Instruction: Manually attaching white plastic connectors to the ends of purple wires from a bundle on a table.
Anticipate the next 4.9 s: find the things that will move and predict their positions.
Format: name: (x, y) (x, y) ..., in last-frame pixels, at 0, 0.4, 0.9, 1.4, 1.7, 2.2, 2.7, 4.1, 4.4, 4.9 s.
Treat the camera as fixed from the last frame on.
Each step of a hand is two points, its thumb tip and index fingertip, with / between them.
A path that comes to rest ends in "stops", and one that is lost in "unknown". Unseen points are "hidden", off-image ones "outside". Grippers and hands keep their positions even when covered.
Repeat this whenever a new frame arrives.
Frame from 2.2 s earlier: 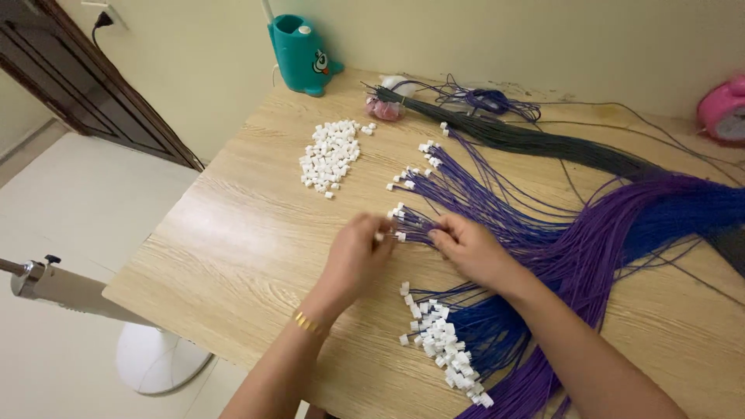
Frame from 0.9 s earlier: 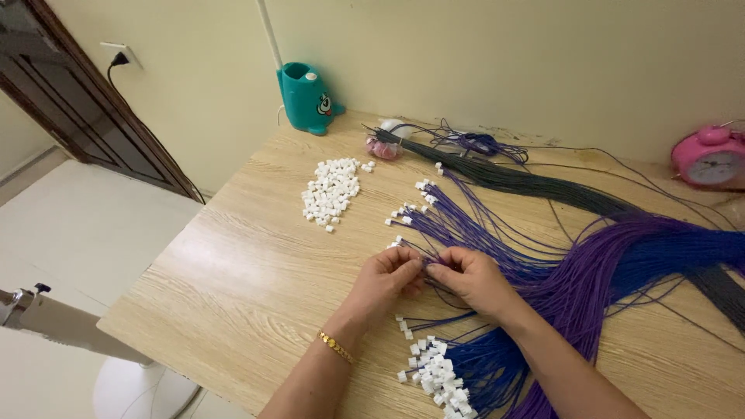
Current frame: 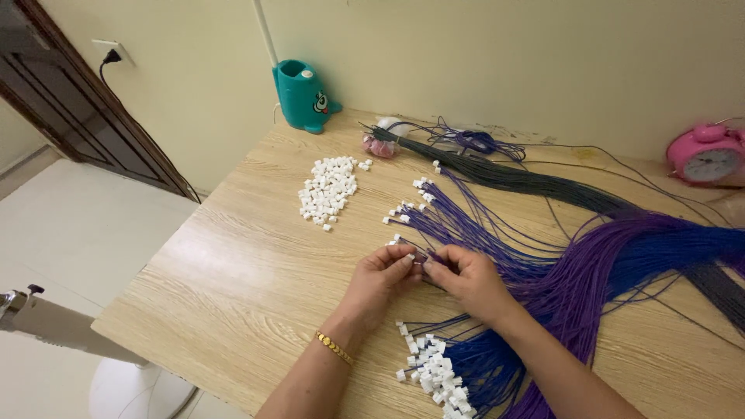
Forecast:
blue wire with white connector: (399, 324) (399, 324) (399, 324) (399, 324) (399, 324) (399, 324) (399, 324) (414, 269) stops
left hand: (408, 258)/(415, 252) (405, 260)/(407, 251) (406, 260)/(413, 252) (407, 261)/(414, 253) (408, 261)/(415, 254) (412, 263)/(417, 257) (412, 263)/(418, 257) (410, 273)/(415, 270) stops

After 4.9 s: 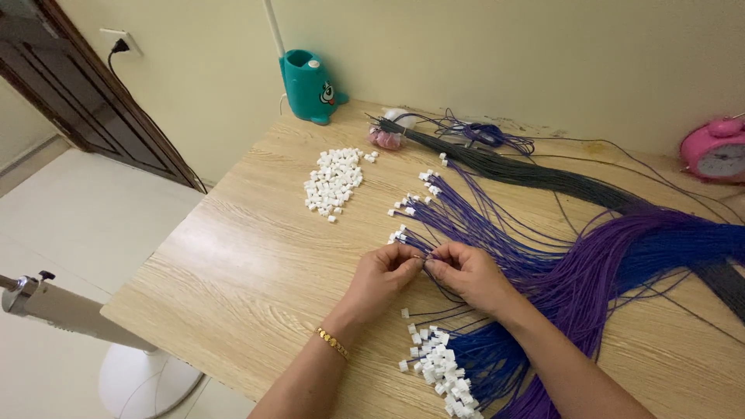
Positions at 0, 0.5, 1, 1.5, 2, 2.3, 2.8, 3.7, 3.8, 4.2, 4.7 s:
blue wire with white connector: (405, 313) (405, 313) (405, 313) (405, 313) (405, 313) (405, 313) (405, 313) (412, 322) (414, 314) (420, 270) (421, 270)
left hand: (418, 262)/(421, 261) (413, 256)/(416, 260) (406, 252)/(412, 253) (407, 250)/(413, 251) (407, 251)/(414, 253) (407, 253)/(413, 251) (414, 259)/(420, 257) (409, 326)/(413, 314) (410, 316)/(413, 309) (418, 264)/(423, 267) (418, 261)/(422, 264)

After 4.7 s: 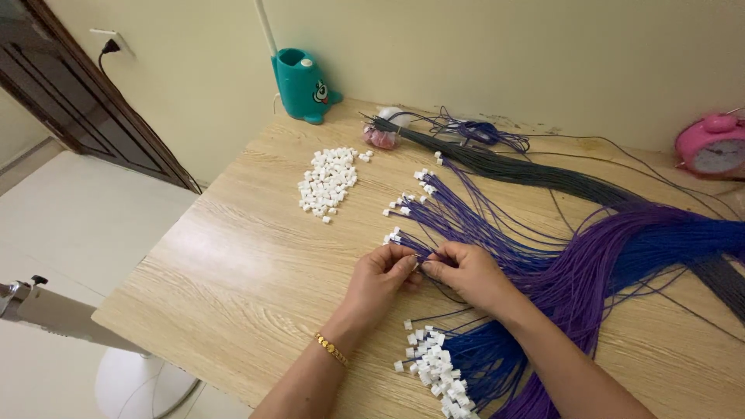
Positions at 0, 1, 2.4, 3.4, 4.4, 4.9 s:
blue wire with white connector: (407, 325) (407, 325) (407, 325) (407, 325) (415, 270) (418, 269)
left hand: (413, 257)/(417, 260) (404, 250)/(407, 243) (405, 250)/(407, 244) (403, 246)/(404, 240) (414, 274)/(415, 270) (412, 267)/(415, 267)
right hand: (427, 267)/(432, 267) (426, 262)/(432, 257) (427, 261)/(436, 261) (429, 254)/(426, 250) (429, 267)/(428, 268) (425, 268)/(426, 268)

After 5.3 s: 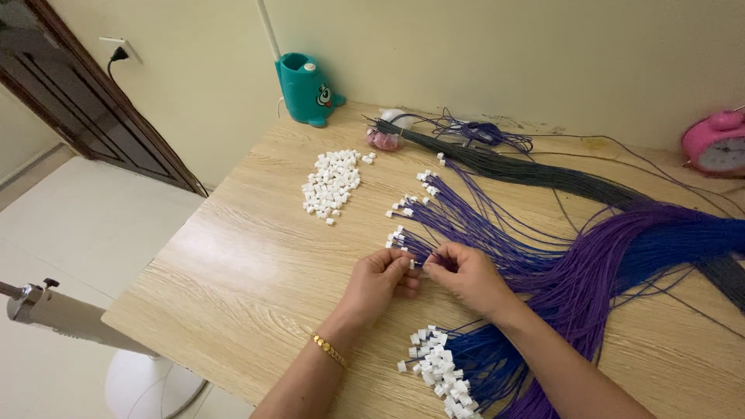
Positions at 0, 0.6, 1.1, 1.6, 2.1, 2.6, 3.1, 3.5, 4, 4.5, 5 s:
bunch of purple wires with white connectors: (418, 247) (422, 244) (425, 242) (427, 242) (428, 242) (421, 240) (425, 246) (436, 226) (453, 201) (440, 206) (440, 206)
bundle of blue wires with white connectors: (467, 362) (467, 362) (467, 362) (467, 362) (467, 362) (467, 362) (472, 364) (492, 377) (478, 377) (464, 367) (464, 367)
blue wire with white connector: (411, 264) (413, 262) (416, 263) (417, 262) (422, 266) (411, 249) hidden hidden hidden hidden hidden
blue wire with white connector: hidden hidden hidden hidden hidden hidden hidden hidden hidden (397, 282) (399, 244)
left hand: (406, 258)/(413, 261) (406, 260)/(410, 255) (406, 261)/(412, 255) (406, 261)/(413, 255) (415, 266)/(420, 259) (403, 251)/(408, 243) (443, 329)/(440, 320) (478, 371)/(463, 366) (413, 362)/(440, 345) (401, 292)/(401, 280) (403, 251)/(402, 245)
right hand: (427, 267)/(430, 268) (428, 270)/(433, 266) (428, 269)/(435, 266) (429, 271)/(435, 267) (429, 268)/(436, 266) (424, 261)/(424, 260) (430, 259)/(433, 257) (439, 234)/(444, 230) (442, 216)/(447, 208) (434, 235)/(434, 230) (430, 243)/(428, 238)

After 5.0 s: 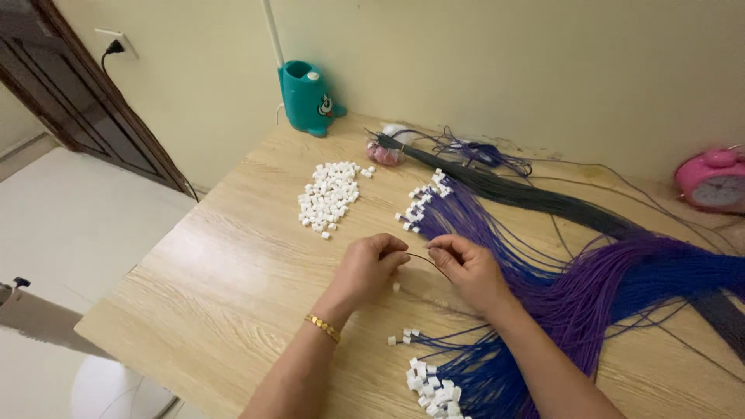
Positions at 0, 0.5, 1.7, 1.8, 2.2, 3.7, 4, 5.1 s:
blue wire with white connector: (396, 286) (396, 286) (396, 286) (396, 286) (396, 286) (404, 280) (419, 270) (419, 272)
left hand: (407, 260)/(405, 254) (402, 253)/(411, 246) (401, 254)/(410, 248) (402, 254)/(412, 248) (401, 254)/(411, 249) (405, 285)/(405, 276) (412, 268)/(416, 260) (405, 267)/(415, 260)
right hand: (432, 253)/(430, 248) (432, 253)/(435, 251) (426, 261)/(432, 256) (427, 260)/(432, 256) (425, 262)/(430, 258) (426, 272)/(425, 272) (428, 271)/(431, 271) (430, 276)/(438, 274)

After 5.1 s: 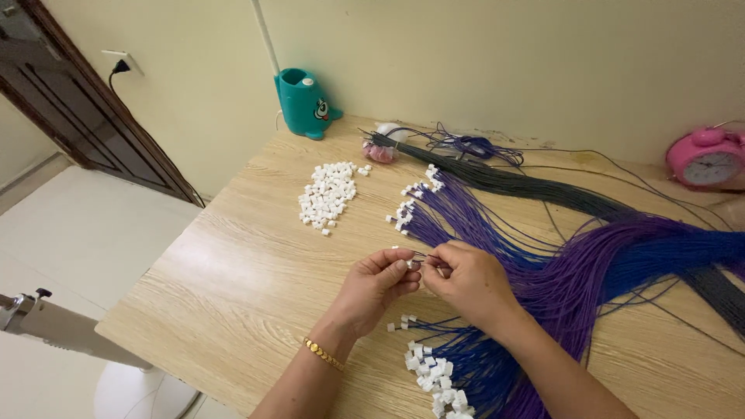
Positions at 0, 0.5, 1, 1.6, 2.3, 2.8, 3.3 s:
blue wire with white connector: (411, 264) (414, 266) (417, 265) (389, 276) (392, 267) stops
right hand: (426, 269)/(434, 267) (428, 266)/(436, 265) (424, 264)/(432, 264) (414, 276)/(421, 282) (429, 252)/(432, 254) (426, 260)/(429, 261) (422, 261)/(425, 263)

